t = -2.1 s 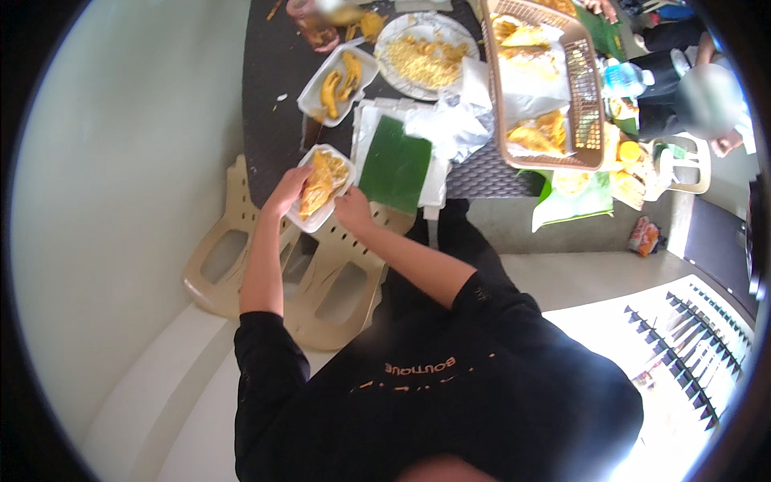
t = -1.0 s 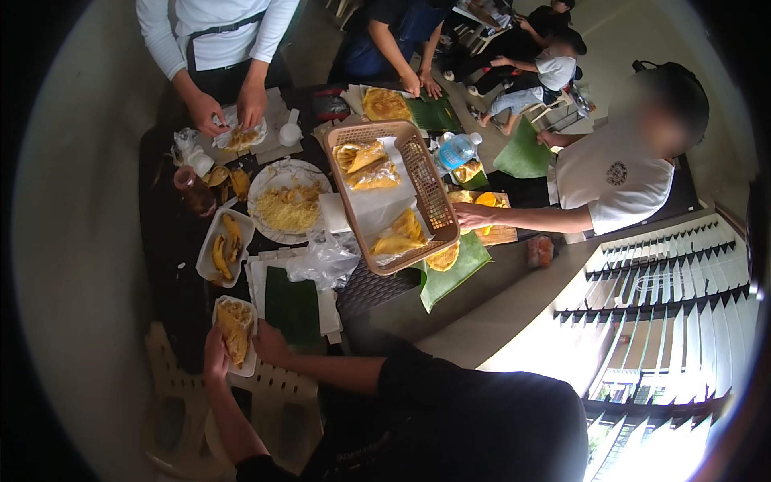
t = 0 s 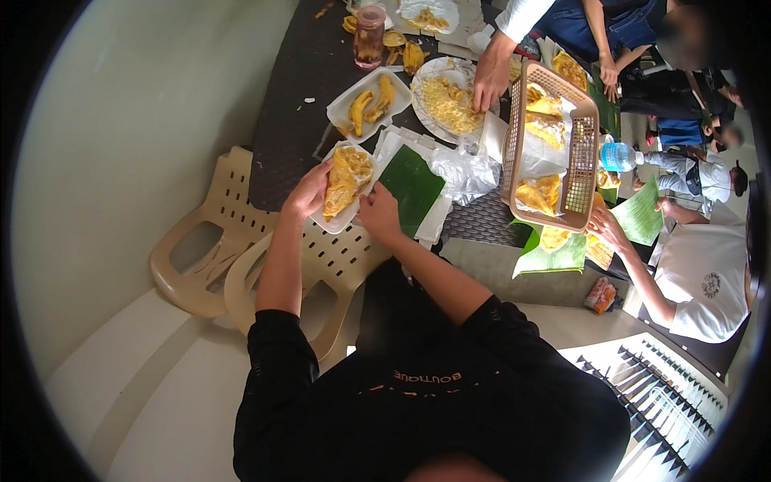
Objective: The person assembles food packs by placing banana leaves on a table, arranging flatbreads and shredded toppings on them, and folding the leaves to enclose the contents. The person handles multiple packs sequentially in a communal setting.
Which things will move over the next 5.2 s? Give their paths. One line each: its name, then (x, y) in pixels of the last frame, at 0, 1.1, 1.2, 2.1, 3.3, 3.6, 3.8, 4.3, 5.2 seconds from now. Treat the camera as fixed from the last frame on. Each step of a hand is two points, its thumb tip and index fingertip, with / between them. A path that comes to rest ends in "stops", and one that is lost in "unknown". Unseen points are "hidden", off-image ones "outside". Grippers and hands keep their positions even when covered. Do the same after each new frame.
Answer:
folded yellow filled flatbread: (346, 180) (330, 176) (328, 176) (332, 171) (398, 181) (397, 184) (396, 187) (398, 184) (400, 175)
left hand: (330, 159)/(347, 161) (307, 157)/(330, 154) (305, 157)/(328, 153) (306, 146)/(340, 147) (388, 157)/(402, 160) (389, 159)/(403, 164) (389, 163)/(401, 167) (391, 171)/(392, 163) (393, 191)/(382, 173)
right hand: (361, 198)/(365, 191) (353, 193)/(353, 189) (351, 192)/(352, 188) (374, 206)/(367, 189) (457, 168)/(448, 173) (431, 189)/(429, 187) (415, 191)/(417, 189) stops

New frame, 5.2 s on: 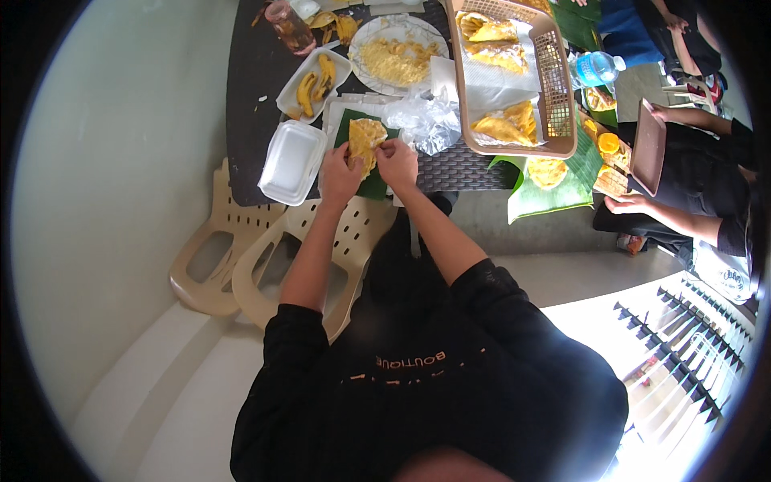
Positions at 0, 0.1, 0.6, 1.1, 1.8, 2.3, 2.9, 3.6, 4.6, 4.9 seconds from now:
left hand: (360, 159)/(347, 144) (363, 163)/(347, 145) (364, 169)/(355, 160) (353, 163)/(350, 158) (351, 161)/(349, 156) (357, 165)/(356, 159) (365, 170)/(365, 164) (359, 177)/(364, 166) (352, 170)/(343, 158) (357, 172)/(348, 160)
right hand: (378, 150)/(384, 147) (380, 151)/(385, 148) (375, 151)/(382, 149) (370, 149)/(380, 149) (366, 146)/(378, 149) (365, 145)/(376, 149) (366, 145)/(375, 150) (370, 158)/(375, 153) (363, 163)/(367, 160) (372, 164)/(373, 159)

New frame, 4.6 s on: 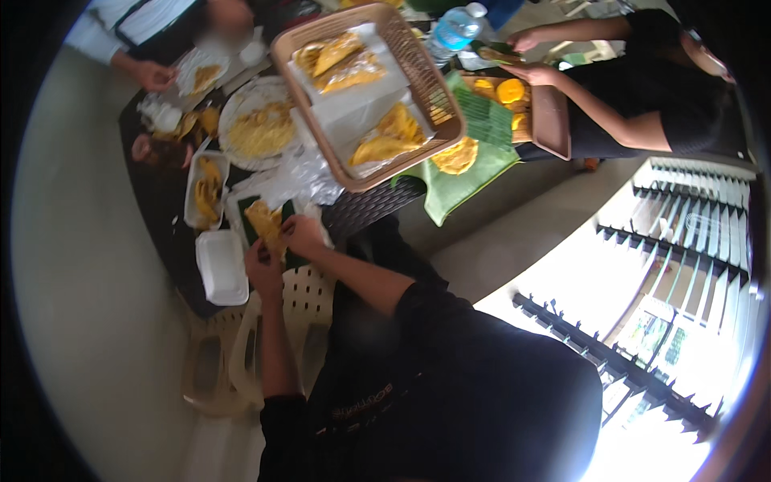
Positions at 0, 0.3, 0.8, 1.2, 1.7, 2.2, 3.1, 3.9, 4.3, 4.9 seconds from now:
folded yellow filled flatbread: (266, 227) (269, 219) (267, 221) (266, 221) (265, 221) (264, 220) (268, 223) (267, 228) (279, 238) (279, 238)
left hand: (275, 247)/(263, 239) (279, 248)/(266, 241) (282, 251)/(275, 247) (278, 252)/(275, 248) (280, 253)/(278, 248) (285, 255)/(281, 248) (267, 246)/(259, 243) (280, 256)/(266, 247) (419, 235)/(414, 225) (532, 193)/(530, 185)
right hand: (283, 235)/(286, 229) (291, 231)/(292, 225) (291, 235)/(287, 231) (287, 236)/(285, 230) (280, 233)/(279, 230) (280, 236)/(282, 231) (284, 233)/(286, 230) (327, 246)/(329, 233) (437, 221)/(430, 221) (542, 195)/(534, 194)

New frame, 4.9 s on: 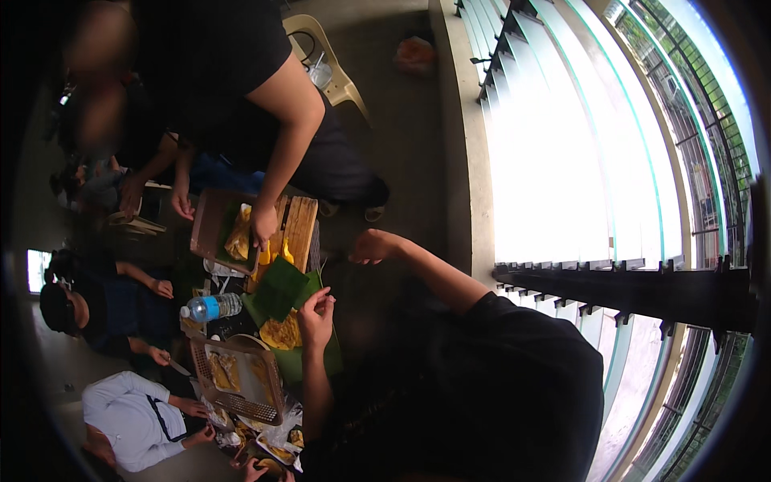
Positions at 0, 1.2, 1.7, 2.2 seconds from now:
left hand: (331, 297)/(328, 289) (334, 366)/(328, 360) (329, 286)/(327, 277) (297, 270)/(296, 272)
right hand: (354, 259)/(356, 260) (317, 310)/(318, 309) (350, 231)/(347, 235) (351, 160)/(349, 165)

